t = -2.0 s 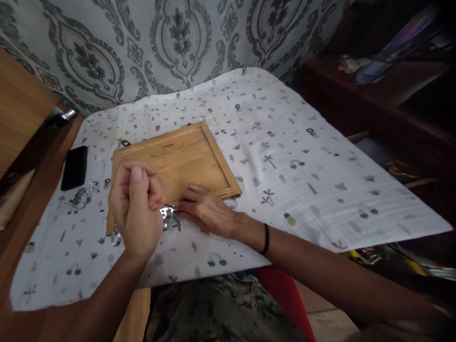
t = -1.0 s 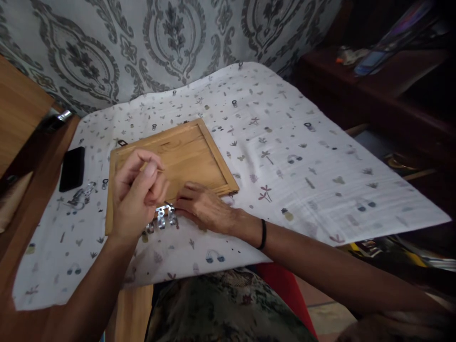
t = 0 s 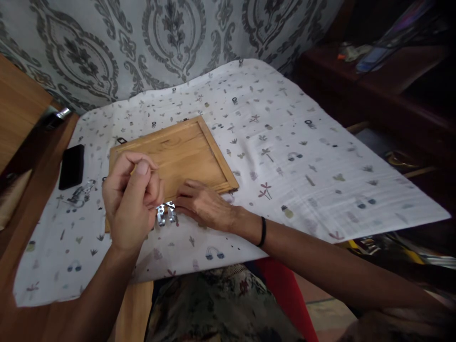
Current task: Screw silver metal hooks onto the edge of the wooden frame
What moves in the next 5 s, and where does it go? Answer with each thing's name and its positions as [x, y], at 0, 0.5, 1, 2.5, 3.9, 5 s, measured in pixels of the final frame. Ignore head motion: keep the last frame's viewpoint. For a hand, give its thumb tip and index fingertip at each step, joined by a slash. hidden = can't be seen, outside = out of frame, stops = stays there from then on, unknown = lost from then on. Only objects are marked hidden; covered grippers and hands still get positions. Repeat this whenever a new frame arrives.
left hand: [155, 157]/[157, 173] [142, 156]/[144, 173] [145, 158]/[147, 174] [170, 183]/[174, 191] [156, 168]/[156, 160] unknown

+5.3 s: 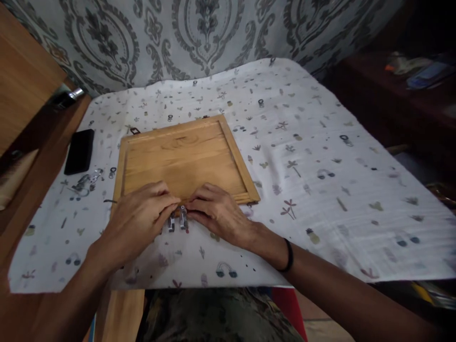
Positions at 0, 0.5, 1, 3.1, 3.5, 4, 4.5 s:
small yellow and black screwdriver: [113, 201] hidden hidden [154, 213] [165, 205] [190, 205] [184, 222]
left hand: [181, 202]/[180, 212] [177, 206]/[179, 217] [177, 205]/[181, 214] [147, 166]/[169, 197] [168, 162]/[184, 189] [205, 188]/[204, 199] [164, 156]/[174, 187]

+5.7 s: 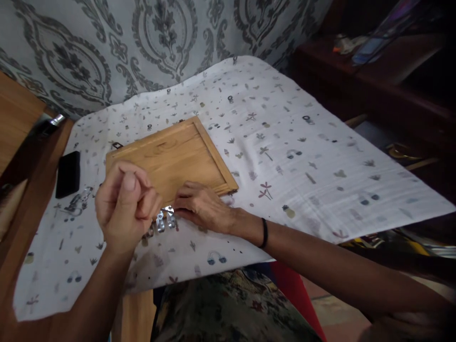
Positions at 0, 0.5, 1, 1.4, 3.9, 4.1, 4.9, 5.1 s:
small yellow and black screwdriver: [142, 209] [144, 212] [147, 215] [151, 218] [135, 214] [132, 218] [116, 221] [123, 211]
left hand: [140, 170]/[149, 191] [130, 163]/[137, 172] [148, 178]/[154, 195] [135, 168]/[139, 180] [85, 179]/[105, 131] [68, 179]/[103, 133] [80, 189]/[127, 204] [83, 163]/[134, 189]
right hand: [173, 212]/[177, 214] [173, 214]/[175, 214] [172, 212]/[177, 214] [172, 214]/[176, 213] [116, 181]/[103, 145] [115, 192]/[94, 163] [175, 159]/[150, 159] [190, 148]/[170, 161]

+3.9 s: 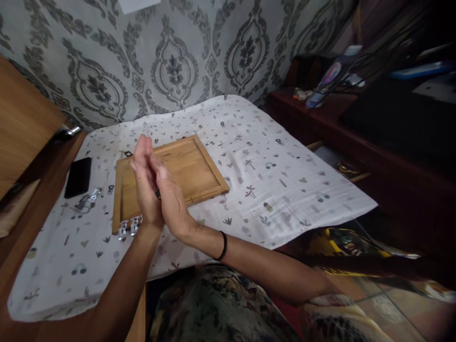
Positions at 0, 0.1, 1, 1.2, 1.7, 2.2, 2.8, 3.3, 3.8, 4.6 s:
small yellow and black screwdriver: [157, 195] [157, 196] [154, 189] [158, 185] [159, 176] [172, 183] [170, 178] [167, 179] [166, 186] [164, 185]
left hand: [131, 165]/[145, 136] [123, 163]/[145, 137] [138, 166]/[161, 180] [140, 152]/[165, 172] [152, 146]/[157, 182] [164, 153]/[176, 166] [153, 146]/[172, 181] [155, 153]/[173, 184] [151, 160]/[171, 190] [138, 150]/[160, 183]
right hand: [149, 169]/[139, 146] [153, 172]/[133, 157] [189, 158]/[167, 160] [198, 151]/[180, 163] [172, 189]/[168, 192] [164, 199]/[177, 210] [179, 202]/[182, 207] [177, 206]/[177, 209] [176, 207]/[174, 208] [177, 207]/[173, 207]

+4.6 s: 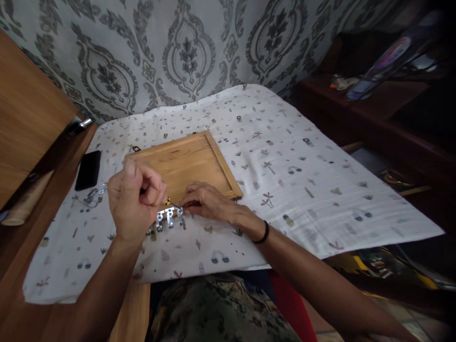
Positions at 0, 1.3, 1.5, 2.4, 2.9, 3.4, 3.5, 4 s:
small yellow and black screwdriver: [164, 199] [171, 195] [173, 200] [173, 198] stops
left hand: [132, 156]/[160, 194] [176, 159]/[183, 163] [169, 154]/[171, 162] [180, 159]/[184, 179] [175, 152]/[179, 171] [174, 148]/[178, 171] [176, 150]/[179, 173] [176, 150]/[181, 170]

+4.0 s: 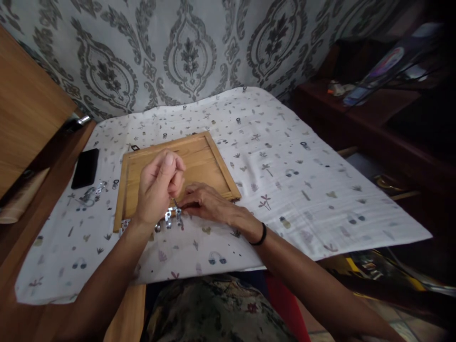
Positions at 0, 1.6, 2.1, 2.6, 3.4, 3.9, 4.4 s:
left hand: [177, 150]/[181, 171] [170, 177]/[180, 196] [163, 169]/[168, 173] [177, 178]/[189, 196] [171, 169]/[180, 192] [160, 165]/[167, 189] [158, 164]/[166, 187]

